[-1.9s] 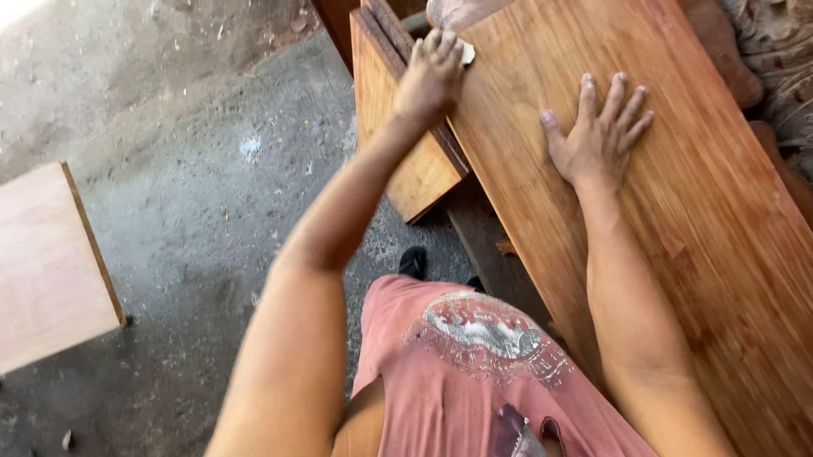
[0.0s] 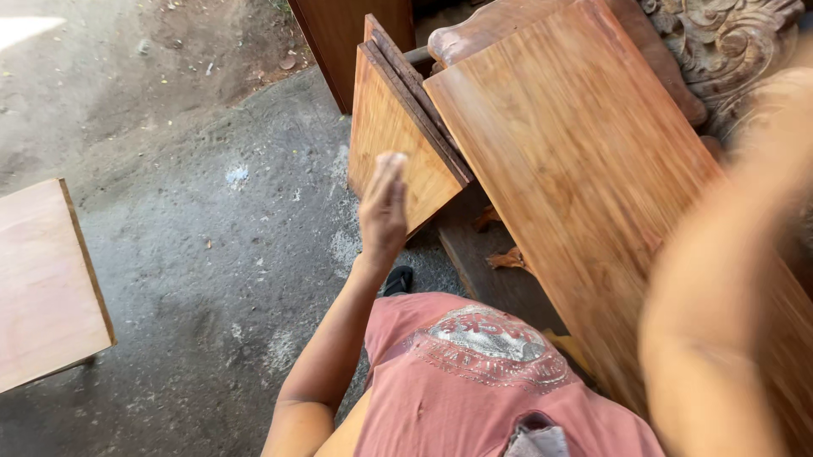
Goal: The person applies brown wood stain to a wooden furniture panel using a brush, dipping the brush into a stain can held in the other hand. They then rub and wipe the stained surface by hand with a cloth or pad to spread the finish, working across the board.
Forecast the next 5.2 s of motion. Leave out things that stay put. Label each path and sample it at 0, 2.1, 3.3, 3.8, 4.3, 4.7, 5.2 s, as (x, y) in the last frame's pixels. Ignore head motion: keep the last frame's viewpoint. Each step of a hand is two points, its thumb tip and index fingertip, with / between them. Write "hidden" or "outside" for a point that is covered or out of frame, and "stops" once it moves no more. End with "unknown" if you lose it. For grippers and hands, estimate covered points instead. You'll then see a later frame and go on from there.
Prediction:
small folded sandpaper: (398, 163) (413, 146) (423, 170) (531, 211) (584, 285) (592, 335) (558, 260)
blue cloth: hidden (543, 54) (552, 98) hidden hidden hidden hidden
left hand: (396, 180)/(393, 155) (402, 166)/(409, 142) (415, 187)/(423, 164) (518, 226)/(534, 203) (568, 286)/(576, 277) (580, 323)/(585, 306) (521, 111)/(508, 81)
right hand: (595, 69)/(604, 9) (591, 59)/(593, 68) (650, 64)/(672, 8) unknown

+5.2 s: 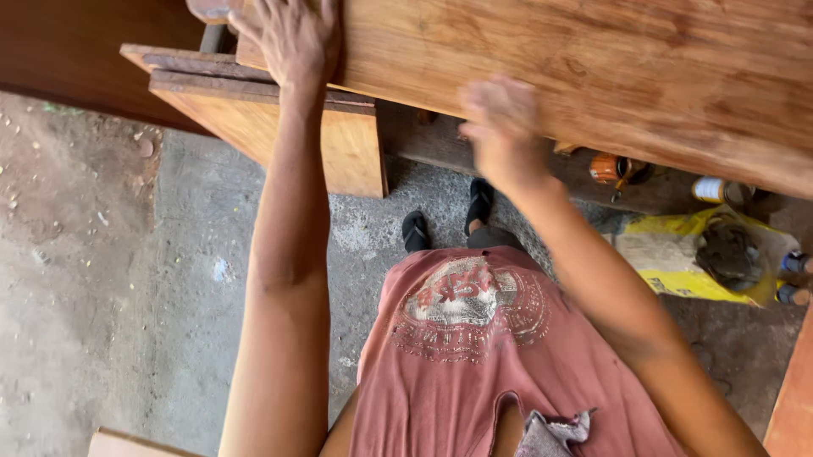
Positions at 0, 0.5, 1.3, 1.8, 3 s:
small folded sandpaper: (493, 96) (556, 76) outside outside outside
right hand: (490, 129)/(491, 104) (535, 103)/(524, 87) (572, 14)/outside (579, 7)/outside (585, 20)/(572, 2)

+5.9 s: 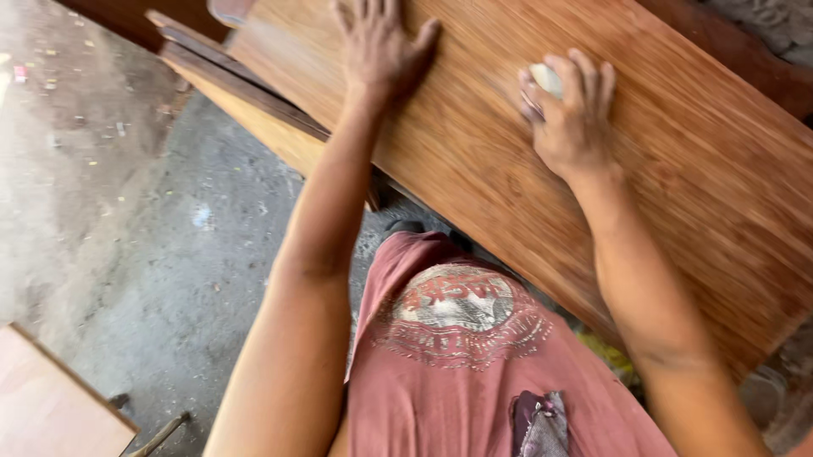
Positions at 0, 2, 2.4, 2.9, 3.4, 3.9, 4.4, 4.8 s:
small folded sandpaper: (545, 81) outside outside (408, 1) outside outside outside outside
left hand: (434, 17)/outside outside outside outside outside outside outside outside
right hand: (541, 117)/(539, 105) (348, 5)/outside (361, 14)/outside (374, 9)/outside outside outside outside outside

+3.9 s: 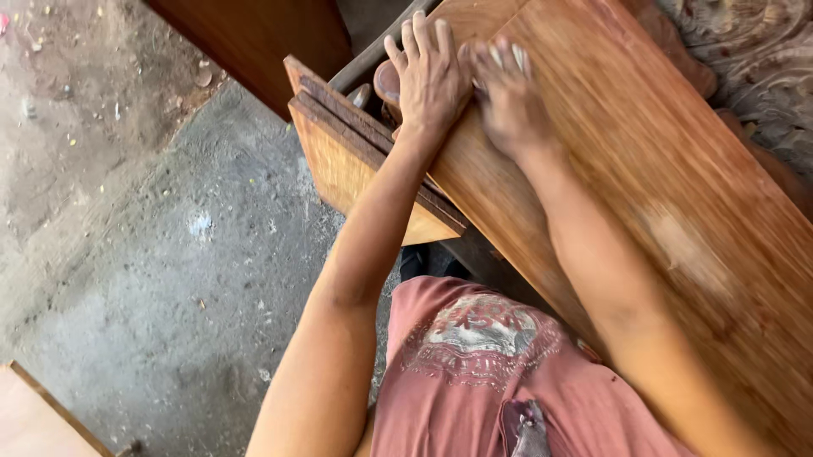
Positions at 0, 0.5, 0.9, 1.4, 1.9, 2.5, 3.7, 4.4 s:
small folded sandpaper: (507, 58) outside outside (605, 11) (636, 50) (602, 25) (621, 48) outside
left hand: (466, 42)/(438, 15) (473, 51)/(423, 26) (470, 55)/(422, 29) stops
right hand: (488, 93)/(479, 62) (541, 21)/outside (555, 9)/outside (563, 23)/outside (586, 39)/(585, 6) (573, 33)/(575, 13) (584, 26)/(583, 1) (556, 6)/outside

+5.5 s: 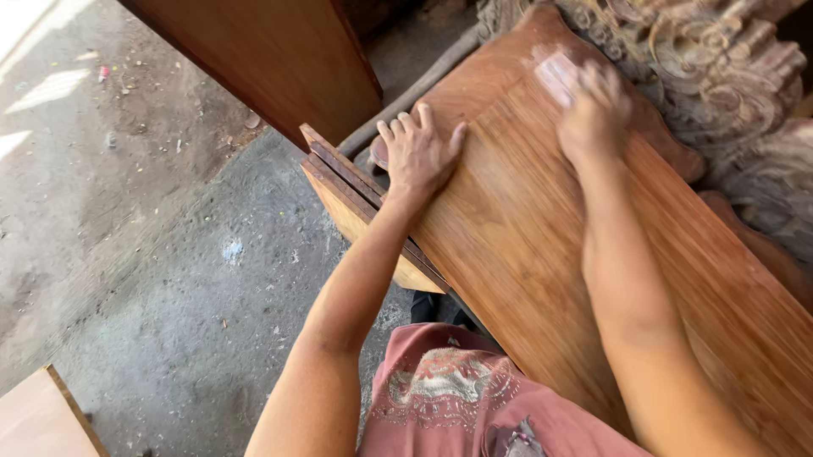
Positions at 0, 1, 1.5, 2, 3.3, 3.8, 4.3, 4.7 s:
small folded sandpaper: (600, 84) (571, 65) (594, 104) (611, 145) (669, 270) (594, 281) (654, 383) outside
left hand: (462, 129)/(419, 108) (462, 126)/(421, 109) (467, 122)/(424, 106) (468, 127)/(424, 112) (461, 123)/(419, 109) (457, 117)/(414, 102) (502, 183)/(474, 133) (593, 429)/(604, 371)
right hand: (565, 102)/(570, 75) (546, 81)/(553, 58) (547, 106)/(551, 84) (580, 131)/(584, 110) (638, 273)/(649, 257) (576, 295)/(582, 273) (632, 392)/(645, 373) outside

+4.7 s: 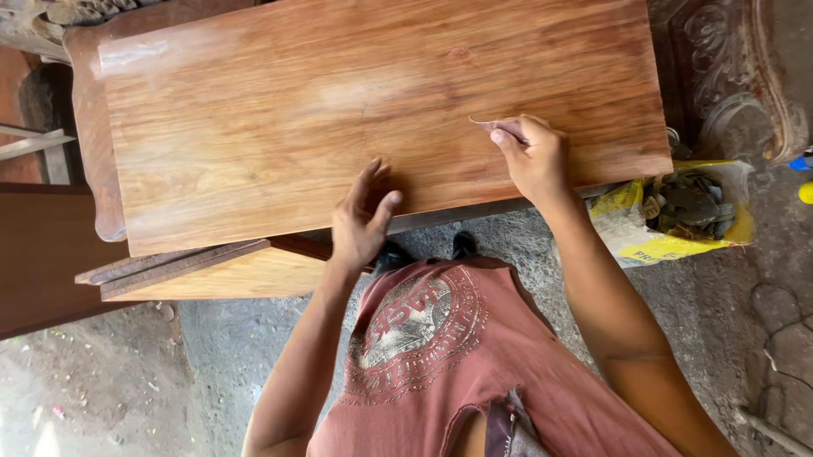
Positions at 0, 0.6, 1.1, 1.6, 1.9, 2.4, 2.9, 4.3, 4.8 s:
small folded sandpaper: (499, 127) (376, 90) (419, 84) (439, 76) (430, 60) (445, 76) (494, 52) (469, 75) (462, 57)
left hand: (403, 197)/(377, 160) (368, 103)/(394, 74) (425, 105)/(448, 86) (458, 92)/(474, 63) (449, 93)/(466, 66) (464, 87)/(478, 61) (483, 81)/(500, 57) (484, 86)/(500, 68) (455, 81)/(471, 60)
right hand: (492, 132)/(495, 121) (526, 86)/(566, 56) (532, 85)/(578, 59) stops

